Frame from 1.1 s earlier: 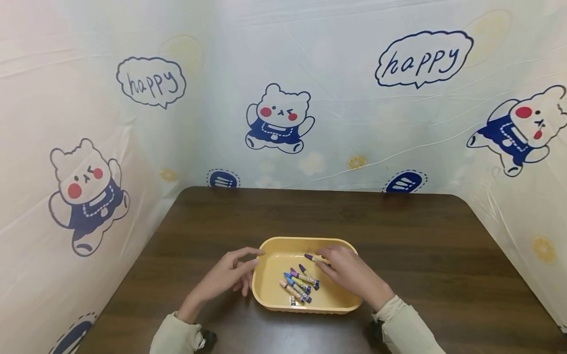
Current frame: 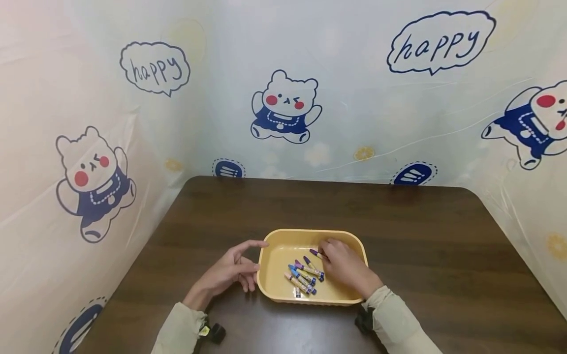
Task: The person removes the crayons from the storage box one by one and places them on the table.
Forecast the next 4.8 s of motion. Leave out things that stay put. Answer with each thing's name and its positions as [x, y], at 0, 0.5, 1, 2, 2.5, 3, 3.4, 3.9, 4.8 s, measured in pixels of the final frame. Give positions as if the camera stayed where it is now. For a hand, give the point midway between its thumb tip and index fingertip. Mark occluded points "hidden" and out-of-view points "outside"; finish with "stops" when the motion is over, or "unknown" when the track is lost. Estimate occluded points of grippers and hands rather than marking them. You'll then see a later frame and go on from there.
dark purple crayon: [321, 257] [321, 256] [324, 249] [335, 239] [372, 250] [376, 270] [378, 273] stops
right hand: [314, 257] [316, 258] [317, 251] [328, 243] [364, 250] [369, 272] [372, 276] [375, 271] [337, 256]

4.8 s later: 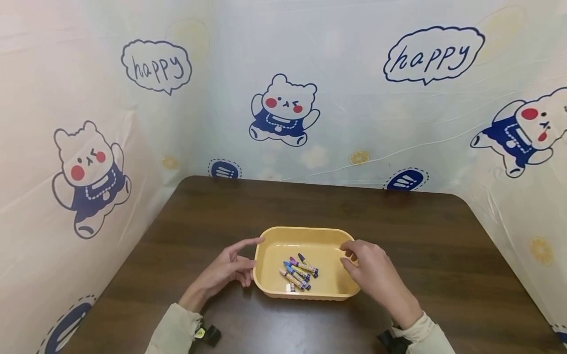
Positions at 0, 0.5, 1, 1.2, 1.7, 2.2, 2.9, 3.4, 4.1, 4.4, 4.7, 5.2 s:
light purple crayon: [304, 266] [304, 266] [304, 266] [301, 268] [301, 268] [304, 264] [323, 253] [350, 252] [381, 265] [382, 273] [378, 275] [375, 276]
right hand: [334, 256] [302, 254] [297, 270] [297, 270] [297, 271] [296, 266] [313, 255] [341, 253] [372, 265] [374, 274] [372, 276] [368, 276]

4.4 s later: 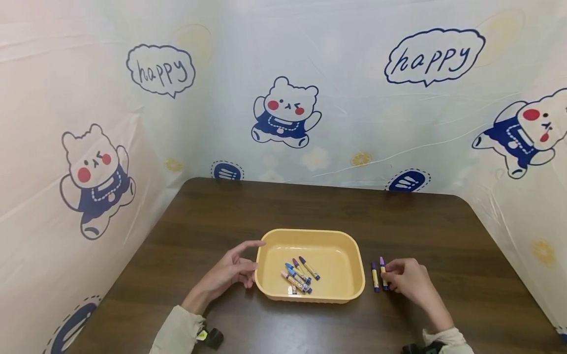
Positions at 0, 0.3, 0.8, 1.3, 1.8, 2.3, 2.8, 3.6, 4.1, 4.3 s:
light purple crayon: [384, 273] [380, 276] [377, 277] [378, 277] [378, 277] [374, 277] stops
right hand: [376, 274] [374, 277] [370, 277] [375, 273] [371, 273] [368, 275] [366, 259] [303, 259] [300, 271] [301, 271]

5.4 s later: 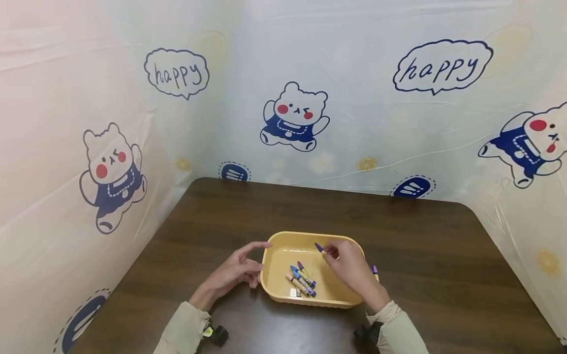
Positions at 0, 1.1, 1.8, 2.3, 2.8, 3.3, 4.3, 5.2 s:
dark blue crayon: [325, 253] [386, 264] [382, 279] stops
right hand: [316, 255] [377, 263] [374, 279] [373, 279] [375, 275] [368, 260] [303, 255] [296, 281]

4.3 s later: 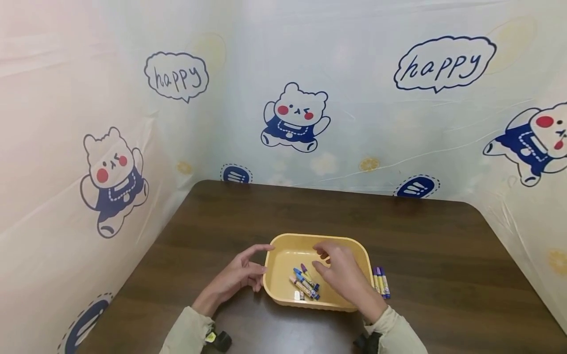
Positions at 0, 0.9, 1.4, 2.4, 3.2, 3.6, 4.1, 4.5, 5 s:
medium blue crayon: [306, 278] [305, 279] [307, 278] [326, 249] [390, 259] [396, 272] [390, 280] stops
right hand: [305, 257] [298, 284] [300, 281] [320, 254] [382, 262] [390, 275] [386, 283] [383, 284] [386, 278]

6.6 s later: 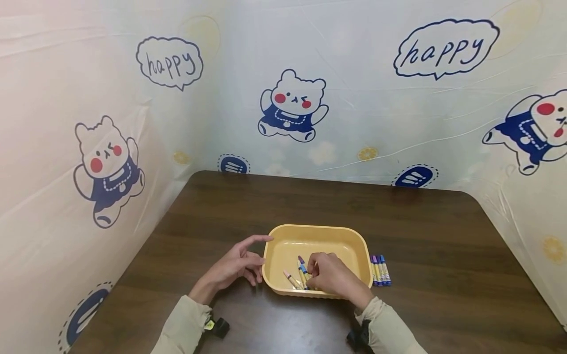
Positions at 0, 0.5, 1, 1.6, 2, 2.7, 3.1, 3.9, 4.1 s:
light blue crayon: [308, 276] [317, 261] [322, 258] [333, 246] [343, 245] [372, 256] [394, 261] [390, 270] [389, 270]
right hand: [300, 282] [311, 267] [315, 262] [326, 247] [335, 248] [364, 259] [386, 263] [383, 270] [383, 270]

